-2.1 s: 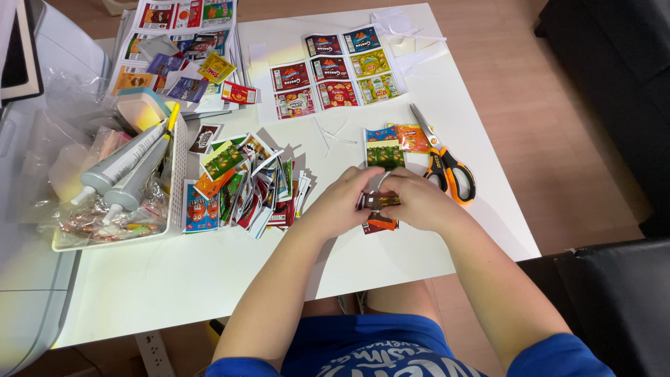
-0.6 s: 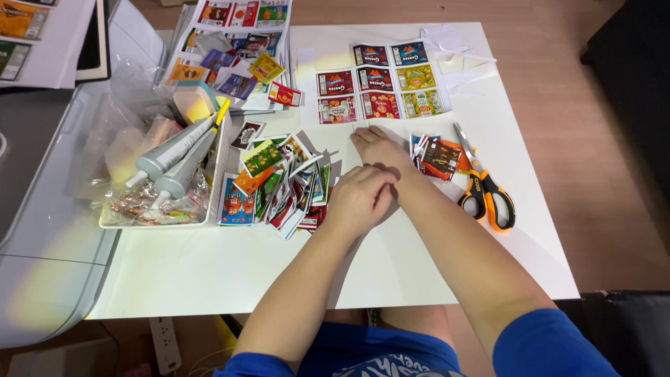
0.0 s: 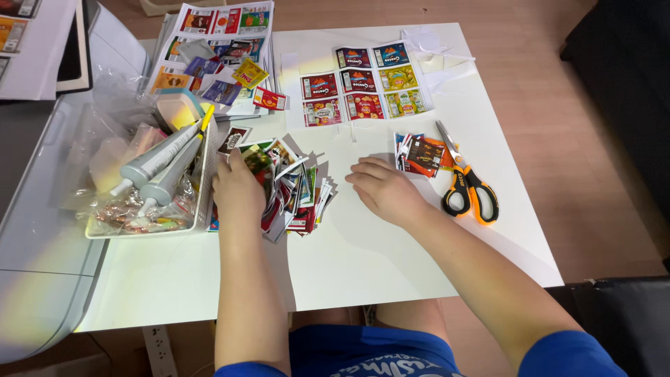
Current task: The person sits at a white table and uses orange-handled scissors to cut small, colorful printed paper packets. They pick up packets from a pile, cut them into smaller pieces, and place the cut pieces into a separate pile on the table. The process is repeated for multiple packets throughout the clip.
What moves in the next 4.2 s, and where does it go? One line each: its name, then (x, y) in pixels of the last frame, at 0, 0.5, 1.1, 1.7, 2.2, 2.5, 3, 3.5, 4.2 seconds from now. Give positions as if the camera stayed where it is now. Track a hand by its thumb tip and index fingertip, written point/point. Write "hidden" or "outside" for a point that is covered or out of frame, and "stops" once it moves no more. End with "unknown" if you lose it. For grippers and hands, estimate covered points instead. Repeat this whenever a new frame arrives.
orange-handled scissors: (462, 174) (462, 174) (462, 174) (462, 174) (462, 174) (462, 174) (477, 178) (466, 171) (493, 188)
orange paper packet: (250, 178) (261, 171) (387, 201) (379, 186) (361, 173) (366, 177) (367, 179) (367, 180) (373, 186)
green and pale yellow paper packet: (256, 159) (256, 153) (391, 178) (408, 172) (439, 148) (426, 157) (425, 163) stops
left hand: (247, 180)/(232, 152) (251, 169)/(244, 147) (379, 197)/(378, 165) (379, 190)/(362, 155) (354, 178)/(342, 155) (356, 182)/(348, 160) (357, 182)/(351, 162) (356, 183)/(352, 164) (368, 189)/(357, 163)
right hand: (353, 183)/(349, 179) (381, 195)/(378, 189) (400, 183)/(404, 172) (399, 181)/(412, 166) (431, 158)/(449, 126) (435, 163)/(460, 134) (465, 186)/(479, 163) (455, 171)/(464, 152) (388, 188)/(392, 157)

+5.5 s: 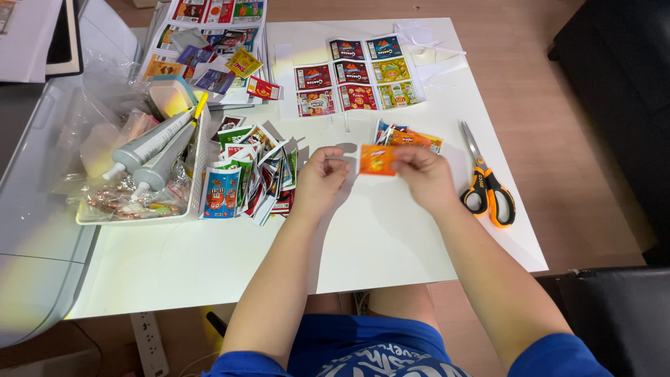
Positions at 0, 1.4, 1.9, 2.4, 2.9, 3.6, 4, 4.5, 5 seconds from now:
blue M&M's paper packet: (221, 194) hidden hidden (245, 168) (359, 196) (371, 164) (363, 166) stops
orange paper packet: (378, 160) (404, 145) stops
left hand: (347, 168)/(342, 156) (238, 181)/(240, 160) (226, 169)/(226, 149) (232, 146)/(220, 126) (369, 179)/(362, 143) (348, 183)/(359, 161) (354, 183)/(355, 155) (355, 183)/(356, 152) (352, 182)/(349, 149)
right hand: (393, 166)/(391, 152) (414, 152)/(416, 144) (413, 153)/(414, 146) (413, 152)/(414, 146) (376, 185)/(380, 177) (388, 166)/(391, 154) (384, 176)/(384, 160) (387, 181)/(390, 157) (429, 171)/(433, 158)

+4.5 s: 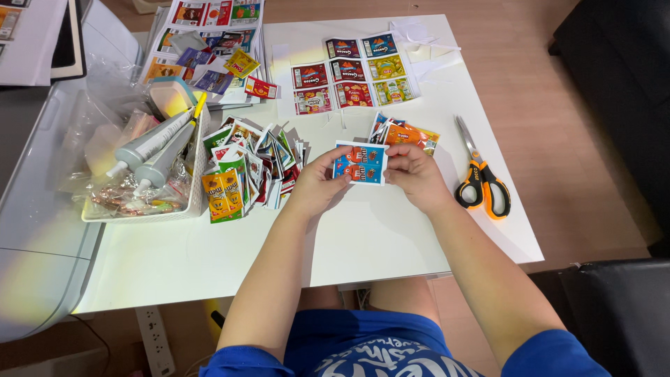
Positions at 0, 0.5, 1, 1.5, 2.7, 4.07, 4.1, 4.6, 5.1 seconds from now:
orange-handled scissors: (477, 169) (477, 169) (473, 165) (470, 168) (396, 197) stops
blue M&M's paper packet: (360, 163) (359, 161) (355, 157) (355, 156) (347, 141) (353, 147) stops
left hand: (351, 179)/(351, 148) (348, 178)/(345, 145) (347, 176)/(342, 142) (346, 173)/(340, 140) (342, 160)/(326, 127) (346, 166)/(334, 132) stops
right hand: (384, 176)/(386, 153) (425, 166)/(428, 152) (476, 179)/(480, 163) (466, 191)/(480, 167) (402, 215)/(379, 193) (384, 219)/(380, 189) stops

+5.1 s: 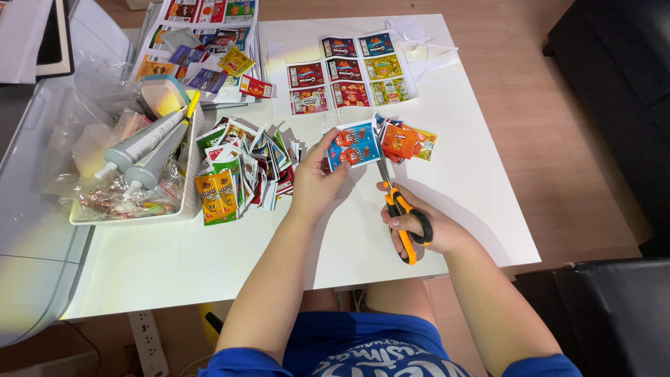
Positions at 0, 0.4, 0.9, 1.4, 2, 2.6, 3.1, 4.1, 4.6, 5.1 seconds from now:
blue M&M's paper packet: (353, 147) (353, 146) (354, 147) (354, 146) (353, 146) (354, 146) (354, 145) (353, 145) (363, 155) (365, 156)
left hand: (345, 165)/(333, 131) (345, 166)/(332, 132) (346, 167)/(334, 132) (346, 166)/(335, 132) (346, 166)/(333, 132) (347, 167)/(333, 132) (348, 165)/(334, 131) (347, 166)/(333, 132) (355, 176)/(346, 140) (357, 177)/(348, 142)

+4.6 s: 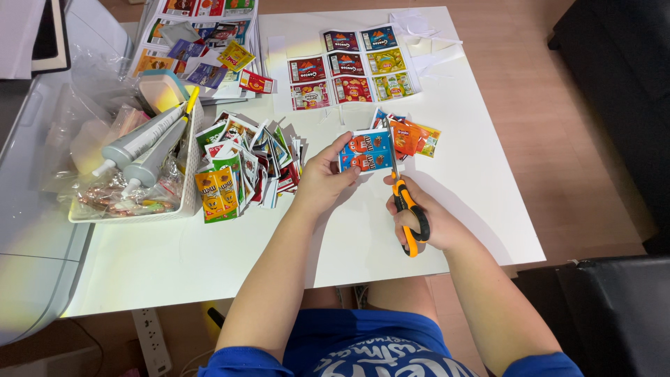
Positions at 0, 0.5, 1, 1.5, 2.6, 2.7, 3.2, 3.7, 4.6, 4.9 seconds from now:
orange-handled scissors: (400, 187) (399, 186) (398, 186) (413, 170) (436, 165) (436, 165) (436, 165) (406, 176) (385, 197) (384, 197)
blue M&M's paper packet: (366, 151) (368, 151) (368, 152) (368, 196) (384, 170) (384, 171) (382, 170) (354, 142) (335, 136) (341, 136)
left hand: (357, 172)/(348, 136) (360, 173)/(350, 138) (360, 172)/(351, 137) (350, 186)/(374, 167) (369, 186)/(352, 137) (369, 187)/(357, 139) (382, 194)/(388, 177) (363, 169)/(362, 144) (353, 151)/(339, 132) (357, 154)/(344, 134)
right hand: (397, 224)/(387, 189) (392, 218)/(384, 187) (392, 215)/(385, 186) (395, 190)/(397, 165) (400, 185)/(425, 150) (401, 186)/(425, 151) (401, 185)/(426, 152) (388, 205)/(391, 168) (373, 234)/(370, 193) (367, 229)/(370, 190)

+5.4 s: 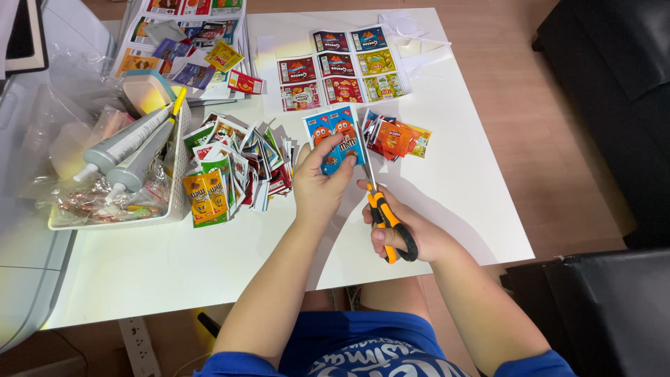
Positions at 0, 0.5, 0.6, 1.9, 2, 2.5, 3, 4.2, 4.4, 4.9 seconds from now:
blue M&M's paper packet: (335, 139) (336, 139) (336, 140) (349, 136) stops
left hand: (351, 158)/(338, 135) (352, 159)/(339, 135) (353, 159)/(340, 135) (363, 156)/(354, 133) stops
right hand: (364, 233)/(364, 193) (367, 234)/(366, 190) (367, 233)/(366, 190) (379, 234)/(370, 193) (379, 234)/(370, 193) (376, 232)/(371, 192) (371, 240)/(365, 195) (376, 238)/(366, 199) stops

